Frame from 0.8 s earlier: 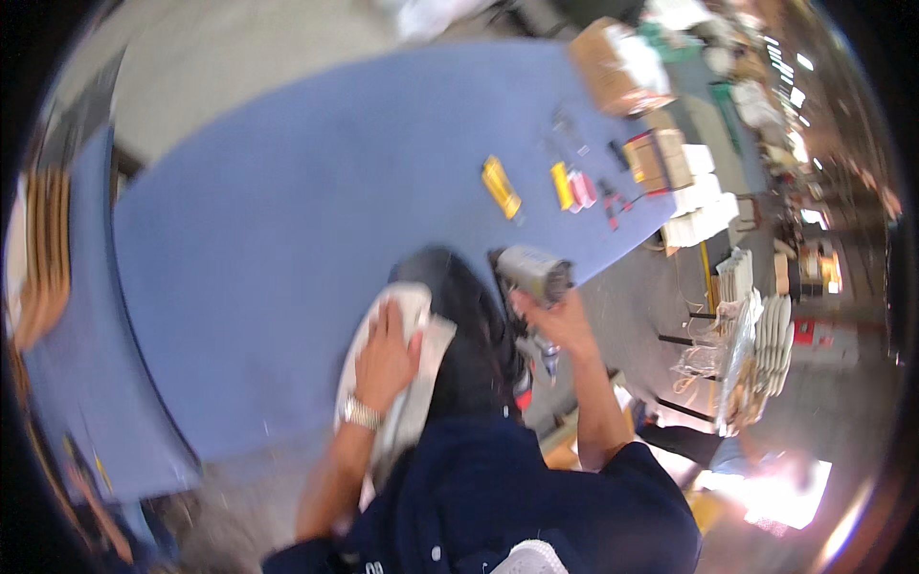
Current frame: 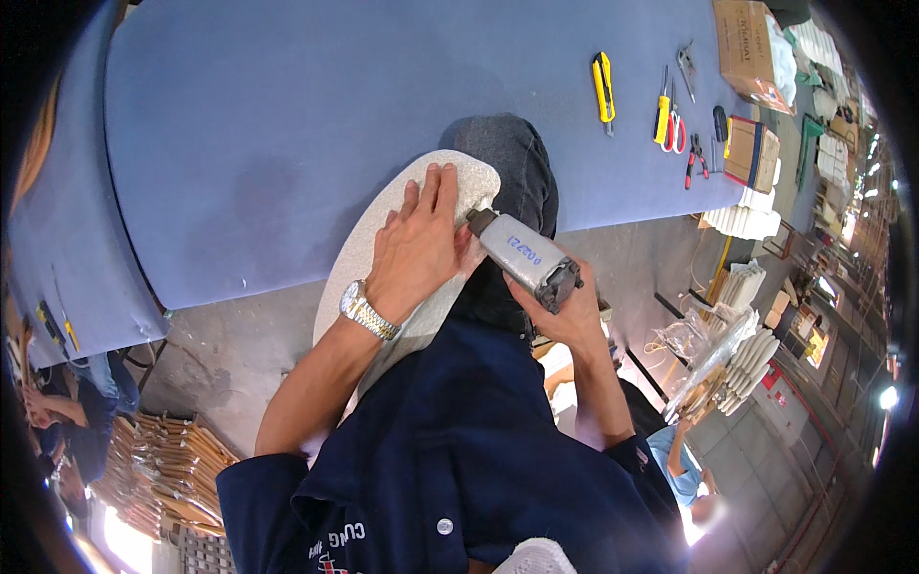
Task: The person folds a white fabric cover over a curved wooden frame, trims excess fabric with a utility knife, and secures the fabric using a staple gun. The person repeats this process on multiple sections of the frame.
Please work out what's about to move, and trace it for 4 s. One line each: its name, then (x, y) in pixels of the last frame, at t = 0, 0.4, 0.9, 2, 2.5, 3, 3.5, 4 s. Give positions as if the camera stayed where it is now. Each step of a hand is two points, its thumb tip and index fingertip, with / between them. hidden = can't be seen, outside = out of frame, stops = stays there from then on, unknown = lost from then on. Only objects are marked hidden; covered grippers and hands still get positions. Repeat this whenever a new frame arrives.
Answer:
grey pneumatic staple gun: (523, 260) (515, 259) (504, 246) (506, 263) (473, 230) (432, 123) (443, 116) (442, 131)
curved wooden frame with white fabric cover: (402, 265) (403, 255) (396, 264) (397, 255) (384, 276) (359, 265) (370, 249) (367, 252)
left hand: (451, 234)/(444, 165) (458, 243)/(443, 167) (442, 234)/(423, 159) (449, 240)/(426, 162) (387, 271)/(361, 206) (339, 170)/(324, 146) (347, 115)/(349, 90) (380, 162)/(327, 122)
right hand: (509, 288)/(519, 252) (506, 280)/(509, 243) (494, 277)/(496, 231) (491, 281)/(496, 248) (462, 262)/(470, 225) (411, 162)/(421, 135) (423, 154)/(426, 122) (426, 169)/(429, 144)

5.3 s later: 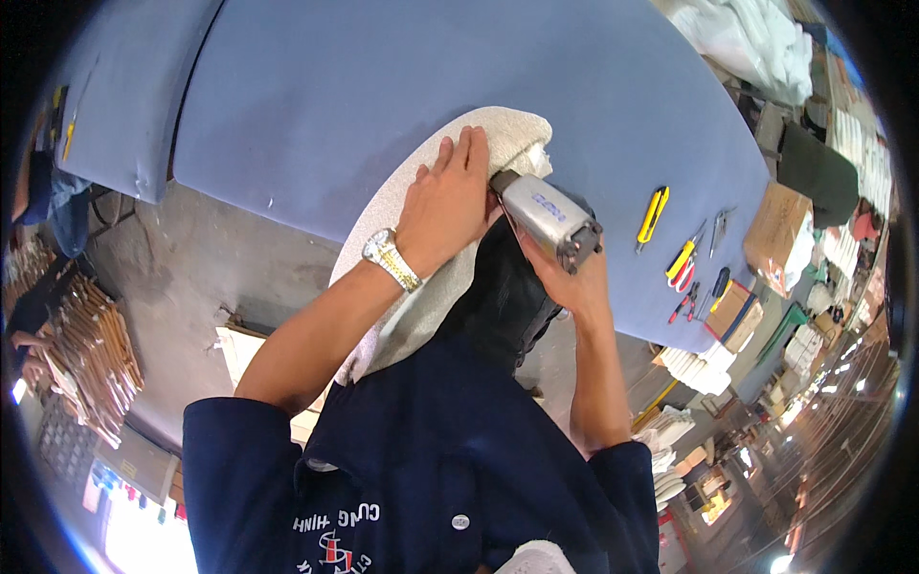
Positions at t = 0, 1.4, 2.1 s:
left hand: (486, 198)/(476, 129) (472, 206)/(453, 136) (462, 207)/(444, 145)
right hand: (519, 242)/(531, 214) (503, 228)/(511, 212) (501, 246)/(509, 220)

